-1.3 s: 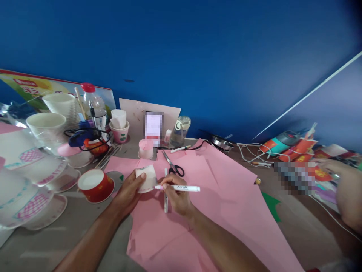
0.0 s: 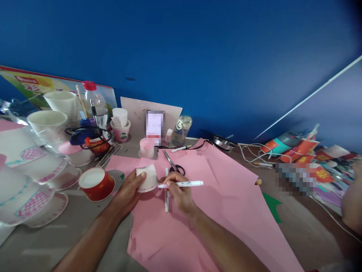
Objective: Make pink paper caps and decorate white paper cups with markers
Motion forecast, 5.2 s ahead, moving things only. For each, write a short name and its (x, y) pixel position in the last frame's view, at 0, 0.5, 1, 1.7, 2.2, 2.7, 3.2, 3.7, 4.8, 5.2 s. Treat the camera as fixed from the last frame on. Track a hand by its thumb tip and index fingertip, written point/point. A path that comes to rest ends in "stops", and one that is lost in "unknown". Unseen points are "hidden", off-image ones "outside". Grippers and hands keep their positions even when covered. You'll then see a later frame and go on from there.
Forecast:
white paper cup with pink cap: (147, 177) (148, 176) (148, 177) (148, 176) (148, 176) (148, 177) (146, 175) (148, 175) (145, 171) (143, 168)
white marker with pink tip: (181, 184) (181, 186) (181, 187) (182, 183) (181, 186) (180, 186) (181, 180) (185, 179) (191, 174) (194, 174)
left hand: (147, 172)/(151, 170) (147, 172)/(152, 169) (148, 172)/(152, 170) (147, 172)/(151, 170) (147, 171)/(150, 170) (147, 172)/(150, 170) (144, 169)/(149, 166) (145, 170)/(149, 166) (153, 176)/(143, 162) (149, 177)/(143, 162)
right hand: (167, 181)/(166, 187) (166, 182)/(165, 188) (165, 184)/(164, 190) (168, 180)/(166, 185) (166, 182)/(164, 188) (166, 181)/(164, 188) (170, 175)/(167, 179) (177, 170)/(173, 164) (188, 163)/(180, 156) (181, 164)/(184, 153)

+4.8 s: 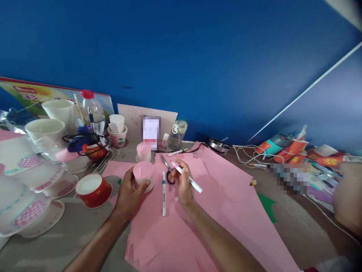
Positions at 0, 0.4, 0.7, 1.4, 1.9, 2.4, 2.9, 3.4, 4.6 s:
white marker with pink tip: (187, 178) (189, 177) (192, 168) (187, 200) (179, 185) (179, 189) (194, 180) (187, 181) (183, 184)
small translucent marker cap: (176, 199) (176, 199) (176, 199) (169, 189) (162, 180) (157, 184) (158, 186) (159, 189) (161, 193)
left hand: (150, 180)/(141, 167) (147, 182)/(141, 167) (141, 183)/(134, 164) (146, 187)/(147, 175) (155, 190)/(157, 184) (157, 185)/(153, 185) (156, 186)/(154, 186) (158, 188)/(156, 188) (160, 192)/(164, 193)
right hand: (184, 167)/(176, 160) (177, 168)/(180, 157) (179, 165)/(184, 149) (178, 194)/(173, 183) (164, 181)/(168, 166) (167, 182)/(168, 166) (181, 176)/(175, 182) (175, 178)/(172, 185) (174, 184)/(167, 190)

